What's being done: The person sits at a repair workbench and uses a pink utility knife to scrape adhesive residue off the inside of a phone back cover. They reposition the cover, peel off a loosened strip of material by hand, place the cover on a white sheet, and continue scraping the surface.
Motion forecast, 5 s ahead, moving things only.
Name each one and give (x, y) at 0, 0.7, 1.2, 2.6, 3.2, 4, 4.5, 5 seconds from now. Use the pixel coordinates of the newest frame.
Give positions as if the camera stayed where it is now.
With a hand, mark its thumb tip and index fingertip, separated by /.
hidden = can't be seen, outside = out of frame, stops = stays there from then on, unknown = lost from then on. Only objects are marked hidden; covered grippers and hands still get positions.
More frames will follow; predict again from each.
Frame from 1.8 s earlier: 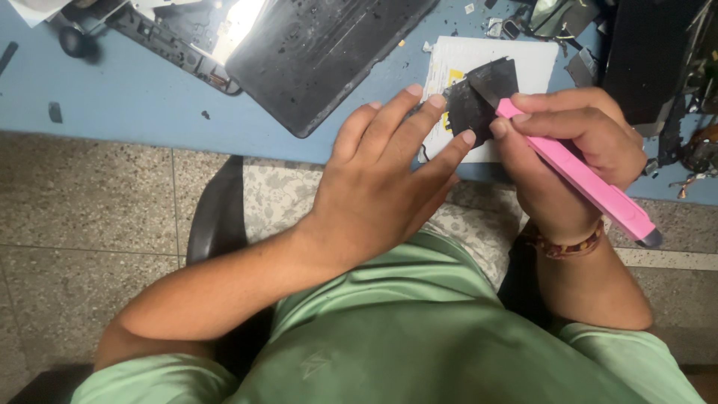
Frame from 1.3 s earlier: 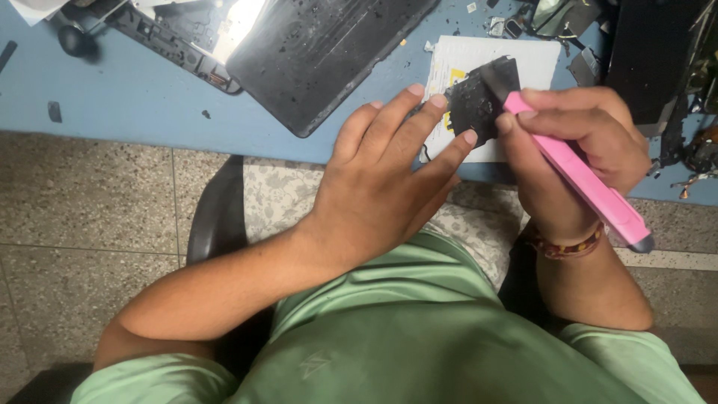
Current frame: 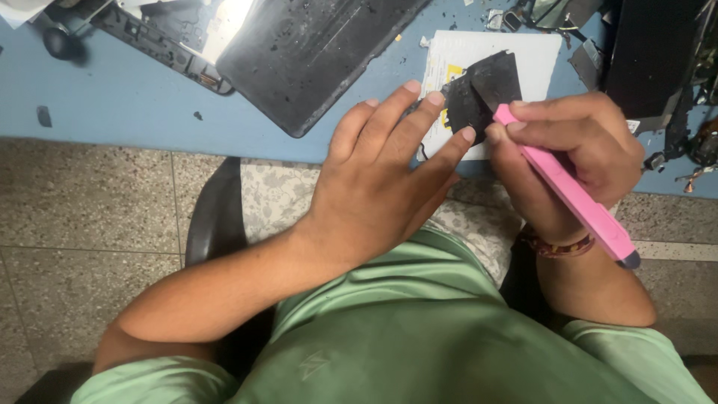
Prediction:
pink utility knife: (558, 177) (533, 186) (528, 185) (552, 166) (528, 185) (535, 179) (526, 190) (527, 188)
right hand: (503, 134)/(524, 132) (478, 128)/(503, 133) (481, 130)/(504, 126) (481, 128)/(503, 122) (479, 135)/(501, 124) (482, 136)/(502, 123) (486, 138)/(509, 129) (487, 137)/(508, 132)

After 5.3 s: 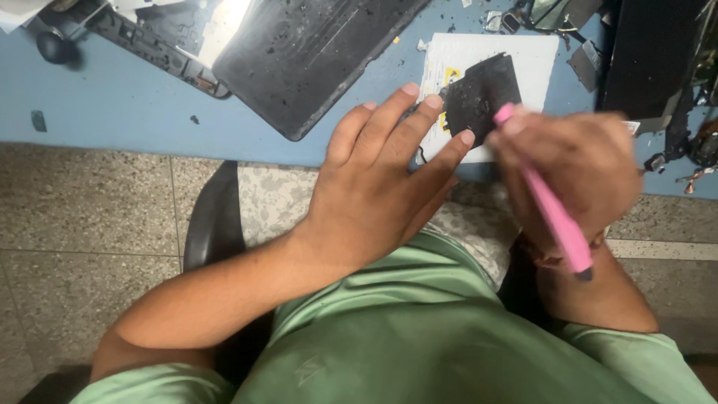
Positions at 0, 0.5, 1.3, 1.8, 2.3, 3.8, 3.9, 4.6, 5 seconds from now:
pink utility knife: (538, 185) (534, 189) (548, 178) (539, 176) (542, 171) (546, 178) (543, 179) (527, 188) (543, 177)
right hand: (494, 134)/(510, 131) (491, 139)/(507, 134) (499, 136)/(516, 129) (497, 131)/(515, 125) (503, 124)/(523, 117) (507, 130)/(523, 123) (504, 127)/(521, 123) (496, 128)/(511, 131) (504, 131)/(518, 122)

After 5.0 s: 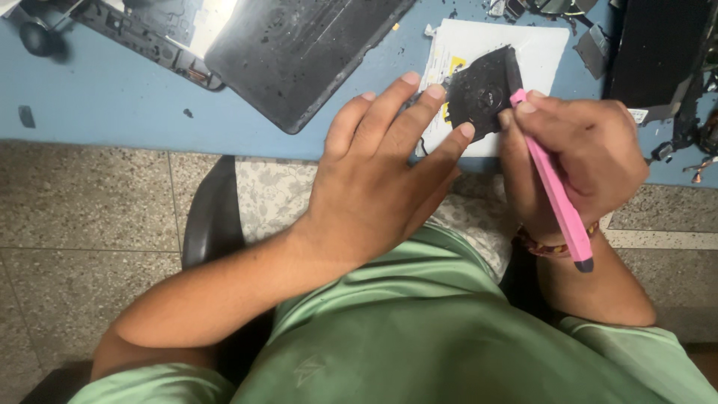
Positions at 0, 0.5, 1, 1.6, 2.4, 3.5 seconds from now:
pink utility knife: (546, 168) (539, 169) (574, 171) (579, 204) (542, 181) (537, 183)
left hand: (445, 171)/(461, 136) (444, 172)/(458, 137) (444, 171)/(460, 134) (448, 164)/(472, 119) (447, 170)/(456, 120) (447, 170)/(456, 120)
right hand: (507, 122)/(521, 112) (502, 117)/(516, 112) (544, 114)/(562, 110) (541, 155)/(570, 153) (485, 143)/(502, 140) (485, 140)/(503, 135)

